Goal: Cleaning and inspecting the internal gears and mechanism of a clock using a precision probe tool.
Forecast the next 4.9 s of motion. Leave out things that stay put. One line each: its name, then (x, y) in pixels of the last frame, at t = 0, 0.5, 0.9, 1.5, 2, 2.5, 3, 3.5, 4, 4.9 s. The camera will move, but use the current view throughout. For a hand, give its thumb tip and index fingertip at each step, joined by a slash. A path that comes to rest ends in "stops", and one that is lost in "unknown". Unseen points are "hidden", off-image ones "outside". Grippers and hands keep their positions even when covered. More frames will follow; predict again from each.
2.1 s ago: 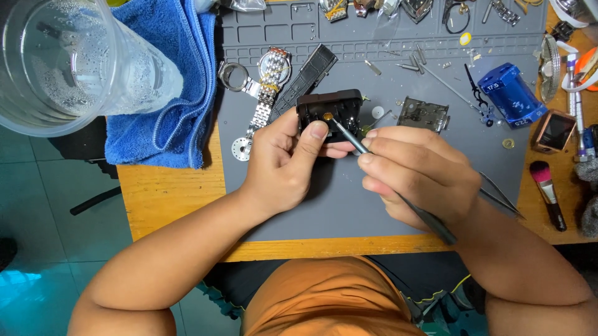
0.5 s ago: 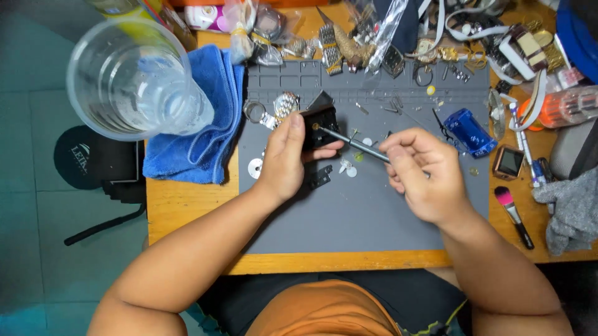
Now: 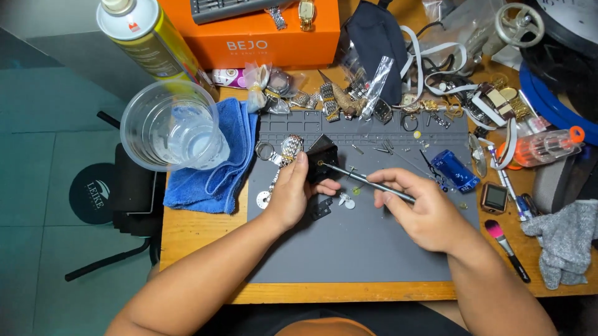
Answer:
black clock movement case: (322, 163) (327, 169) (335, 164) (334, 154) (331, 157) (331, 160) (326, 160) (328, 153) (327, 154) (328, 164)
gray precision probe tool: (374, 184) (365, 195) (375, 185) (368, 178) (367, 179) (375, 182) (365, 190) (366, 191) (364, 194) (362, 195)
left hand: (302, 154)/(331, 158) (311, 159)/(334, 181) (317, 151)/(340, 174) (320, 148)/(328, 174) (312, 144)/(340, 179) (315, 141)/(336, 148) (315, 146)/(332, 152) (307, 130)/(351, 154) (305, 129)/(351, 154) (312, 137)/(349, 165)
right hand: (387, 193)/(369, 178) (372, 200)/(355, 189) (380, 186)/(364, 175) (374, 183)/(363, 171) (371, 185)/(361, 171) (383, 188)/(374, 174) (384, 197)/(371, 185) (384, 200)/(372, 188) (385, 201)/(371, 191) (387, 204)/(367, 193)

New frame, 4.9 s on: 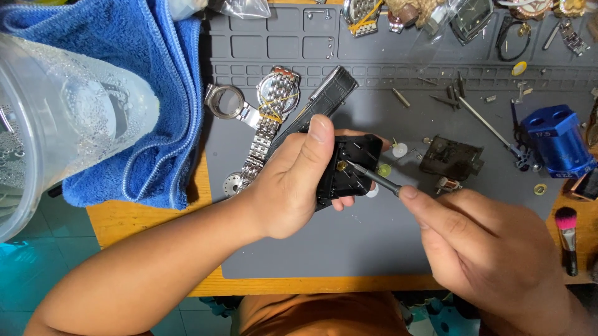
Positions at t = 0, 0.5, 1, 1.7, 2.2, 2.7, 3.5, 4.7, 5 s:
black clock movement case: (351, 166) (352, 168) (358, 172) (352, 171) (353, 167) (355, 171) (372, 185) (381, 186) (375, 191)
gray precision probe tool: (397, 189) (396, 191) (391, 198) (401, 197) (394, 196) (387, 202) (412, 219) (403, 211) (400, 206)
left hand: (323, 120)/(389, 154) (323, 122)/(388, 152) (339, 141)/(352, 204) (327, 132)/(382, 166) (325, 135)/(383, 165) (332, 162)/(378, 150) (370, 191)/(384, 156) (378, 182)/(394, 165) (370, 165)/(375, 208)
right hand: (437, 210)/(408, 194) (438, 211)/(407, 192) (419, 225)/(398, 204) (438, 223)/(412, 199) (430, 218)/(405, 196) (422, 226)/(396, 202) (433, 240)/(415, 213) (455, 229)/(409, 214) (447, 219)/(411, 211)

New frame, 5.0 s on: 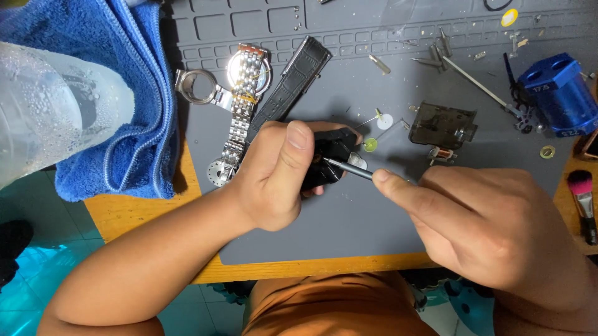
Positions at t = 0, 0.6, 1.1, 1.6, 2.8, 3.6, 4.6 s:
gray precision probe tool: (373, 175) (374, 173) (378, 171) (400, 183) (398, 189) (395, 186) (400, 183)
left hand: (303, 125)/(341, 178) (287, 114)/(358, 147) (284, 110)/(358, 142) (302, 150)/(354, 127) (320, 170)/(353, 133) (290, 144)/(361, 142) (302, 95)/(368, 153)
right hand: (422, 186)/(382, 180) (411, 182)/(386, 170) (417, 181)/(386, 166) (415, 194)/(387, 168) (407, 201)/(386, 177) (406, 196)/(381, 170) (402, 195)/(394, 178)

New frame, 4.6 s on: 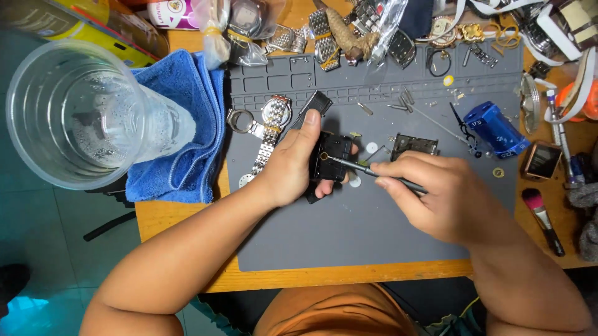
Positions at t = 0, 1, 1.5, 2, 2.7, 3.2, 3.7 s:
gray precision probe tool: (380, 175) (380, 175) (378, 176) (378, 177) (374, 178) (373, 179) (368, 173)
left hand: (314, 110)/(357, 157) (312, 113)/(357, 161) (311, 115)/(357, 161) (309, 115)/(356, 161) (313, 129)/(356, 168) (311, 126)/(355, 161) (305, 118)/(355, 155)

